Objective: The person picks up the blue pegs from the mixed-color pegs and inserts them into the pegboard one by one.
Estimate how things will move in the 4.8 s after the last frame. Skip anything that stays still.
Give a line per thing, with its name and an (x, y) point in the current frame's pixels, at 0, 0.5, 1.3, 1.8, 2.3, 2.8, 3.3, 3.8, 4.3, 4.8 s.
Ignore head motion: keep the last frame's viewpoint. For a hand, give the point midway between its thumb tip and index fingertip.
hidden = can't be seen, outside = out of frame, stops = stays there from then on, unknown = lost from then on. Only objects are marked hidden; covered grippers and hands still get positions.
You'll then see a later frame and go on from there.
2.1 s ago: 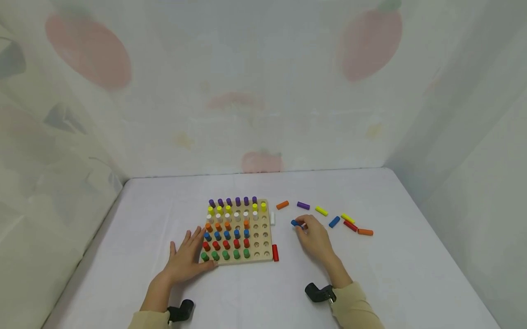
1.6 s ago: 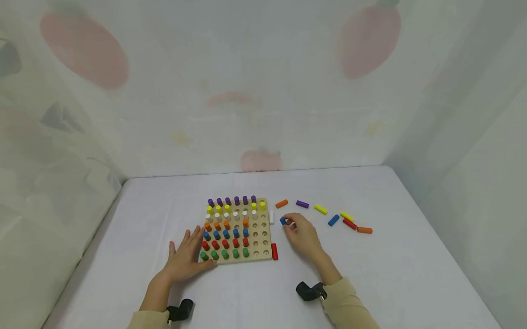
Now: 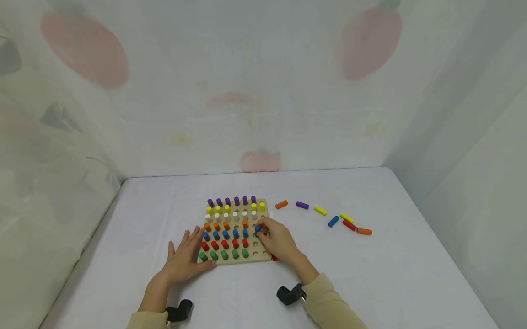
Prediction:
right hand: (250, 231) (249, 231) (249, 233) (248, 233) (252, 229) (269, 222) (292, 216) (315, 215) (327, 219) (329, 221)

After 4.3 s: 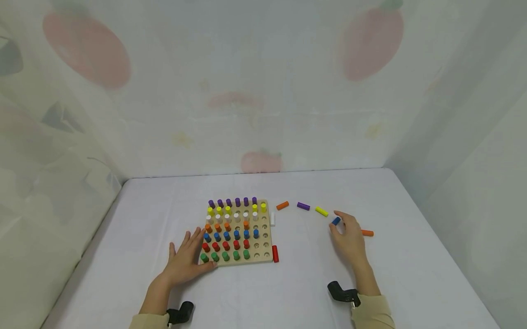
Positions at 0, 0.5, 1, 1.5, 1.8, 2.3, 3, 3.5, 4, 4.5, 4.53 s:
blue peg: (336, 221) (335, 221) (335, 222) (335, 221) (336, 221) (335, 219) (321, 217) (310, 218) (305, 218) (297, 217) (296, 217)
right hand: (328, 220) (330, 223) (331, 222) (331, 223) (330, 223) (330, 221) (315, 218) (303, 219) (297, 220) (290, 219) (289, 218)

